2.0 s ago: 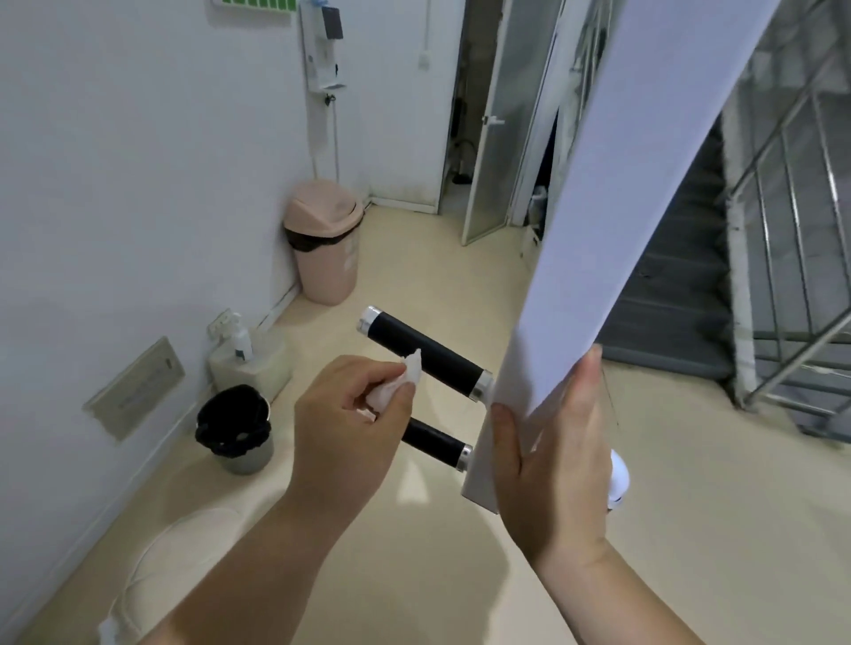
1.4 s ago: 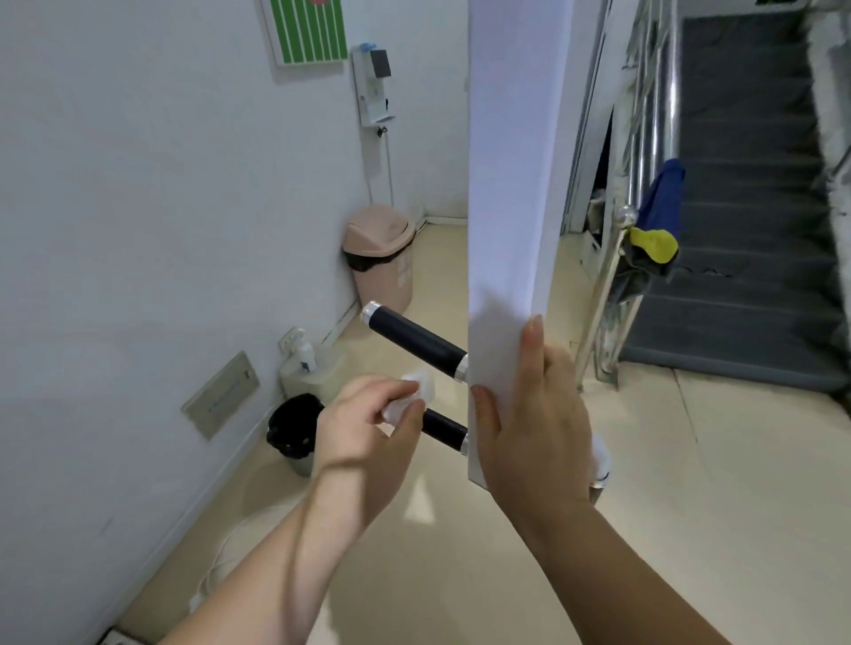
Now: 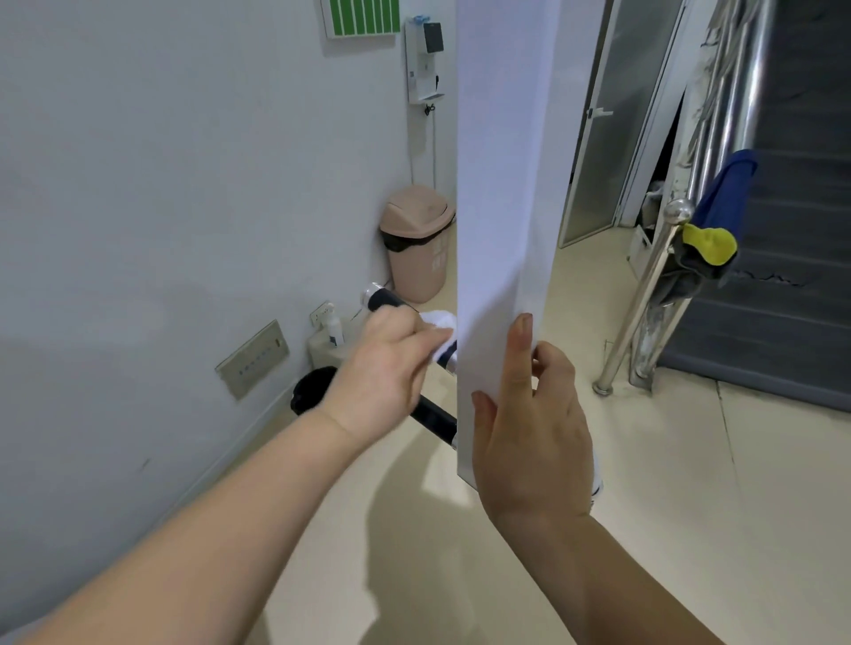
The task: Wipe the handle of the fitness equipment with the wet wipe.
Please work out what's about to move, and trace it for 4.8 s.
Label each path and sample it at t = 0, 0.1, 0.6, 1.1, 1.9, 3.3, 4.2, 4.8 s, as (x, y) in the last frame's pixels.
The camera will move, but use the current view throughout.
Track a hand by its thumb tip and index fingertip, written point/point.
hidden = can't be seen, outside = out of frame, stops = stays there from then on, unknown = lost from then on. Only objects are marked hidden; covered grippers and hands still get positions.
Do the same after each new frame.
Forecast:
white wet wipe: (441, 330) (401, 304) (373, 289) (372, 308) (425, 339) (402, 292) (414, 363) (394, 337)
left hand: (426, 337)/(441, 338) (371, 317)/(392, 317) (341, 317)/(368, 305) (353, 315)/(361, 308) (412, 343)/(423, 329) (390, 295)/(407, 306) (414, 365)/(416, 377) (393, 333)/(397, 345)
right hand: (479, 401)/(522, 313) (477, 401)/(519, 315) (475, 407)/(515, 319) (472, 409)/(514, 324) (476, 410)/(516, 323) (485, 402)/(530, 325) (477, 423)/(498, 335) (480, 418)/(500, 337)

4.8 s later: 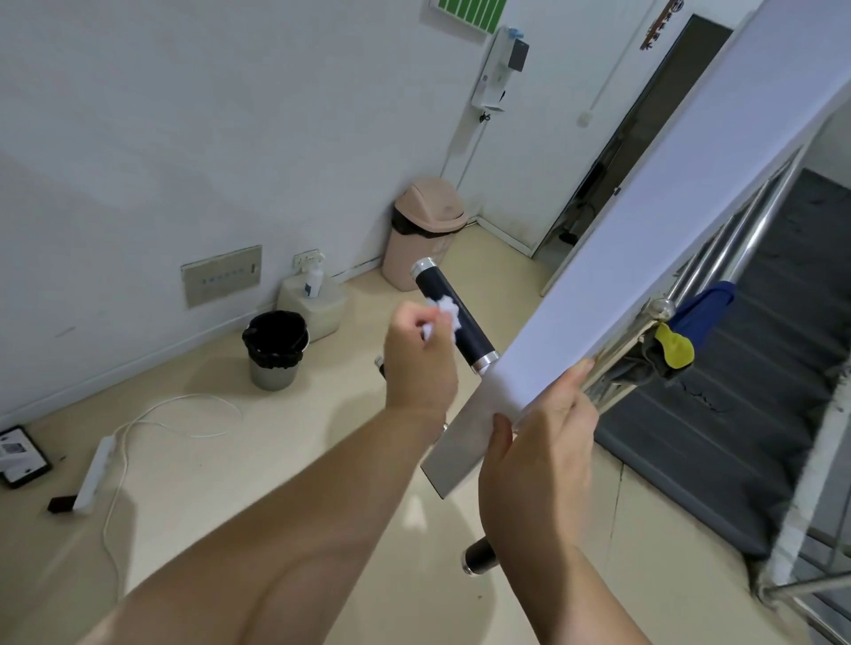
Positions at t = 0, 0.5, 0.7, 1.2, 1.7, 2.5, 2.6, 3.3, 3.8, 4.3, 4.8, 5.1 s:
white wet wipe: (444, 315) (480, 317) (463, 293) (469, 288) (452, 281) (436, 338) (402, 357) (407, 375) (407, 375) (407, 376) (406, 376) (424, 437)
left hand: (444, 311)/(444, 323) (466, 317)/(469, 327) (453, 283)/(455, 286) (469, 278)/(463, 288) (458, 282)/(455, 290) (422, 335)/(428, 341) (394, 352)/(398, 360) (394, 384)/(390, 397) (388, 369)/(387, 378) (395, 365)/(388, 375) (400, 358)/(388, 375) (401, 430)/(400, 431)
right hand: (498, 417)/(572, 354) (501, 417)/(581, 353) (504, 419)/(579, 364) (510, 400)/(590, 349) (503, 407)/(590, 367) (505, 405)/(594, 362) (504, 403)/(594, 359) (496, 415)/(593, 368) (496, 409)/(594, 371) (500, 407)/(592, 369) (498, 405)/(597, 377) (496, 406)/(599, 378)

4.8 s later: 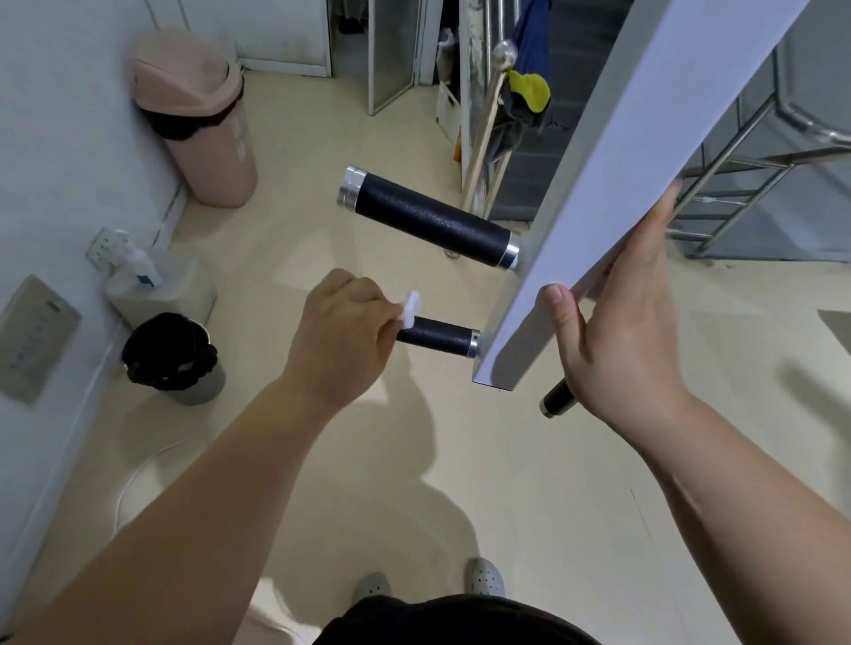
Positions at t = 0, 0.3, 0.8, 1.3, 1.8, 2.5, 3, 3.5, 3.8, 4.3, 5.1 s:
white wet wipe: (410, 309) (470, 349) (458, 328) (452, 325) (447, 323) (431, 328) (389, 349) (400, 320) (431, 331) (432, 329) (399, 318)
left hand: (392, 297)/(386, 321) (445, 360)/(443, 360) (429, 349)/(451, 333) (435, 349)/(457, 335) (412, 348)/(433, 322) (424, 333)/(425, 331) (378, 343)/(382, 339) (399, 327)/(397, 322) (426, 335)/(430, 322) (421, 329)/(426, 324) (389, 315)/(398, 325)
right hand: (553, 276)/(659, 179) (552, 278)/(662, 179) (551, 285)/(657, 186) (551, 284)/(656, 186) (551, 280)/(666, 185) (542, 288)/(630, 185) (533, 316)/(630, 189) (530, 306)/(617, 191) (529, 302)/(617, 190) (523, 309)/(625, 198) (525, 323)/(623, 206)

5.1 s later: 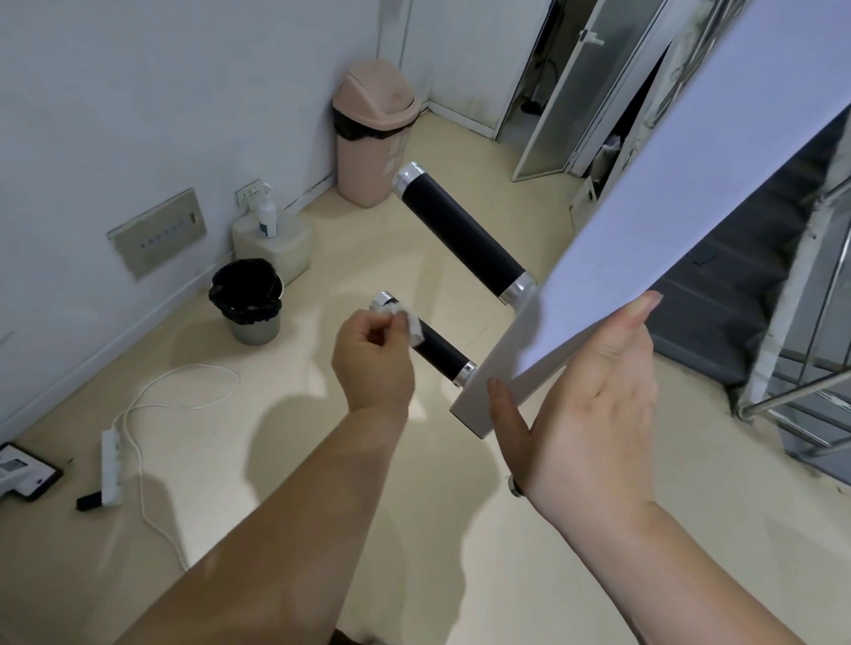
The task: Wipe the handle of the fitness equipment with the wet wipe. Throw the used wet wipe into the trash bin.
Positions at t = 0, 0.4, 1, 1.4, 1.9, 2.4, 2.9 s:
white wet wipe: (406, 324) (441, 354) (446, 348) (397, 306) (312, 243) (201, 139) (202, 90)
left hand: (400, 318)/(399, 328) (437, 352)/(439, 358) (462, 339)/(454, 347) (409, 305)/(394, 307) (318, 237)/(316, 240) (188, 133)/(195, 132) (195, 91)/(200, 94)
right hand: (502, 372)/(636, 296) (507, 359)/(644, 297) (505, 349)/(620, 341) (513, 349)/(611, 340) (302, 276)/(345, 239) (203, 145)/(210, 134) (193, 86)/(201, 92)

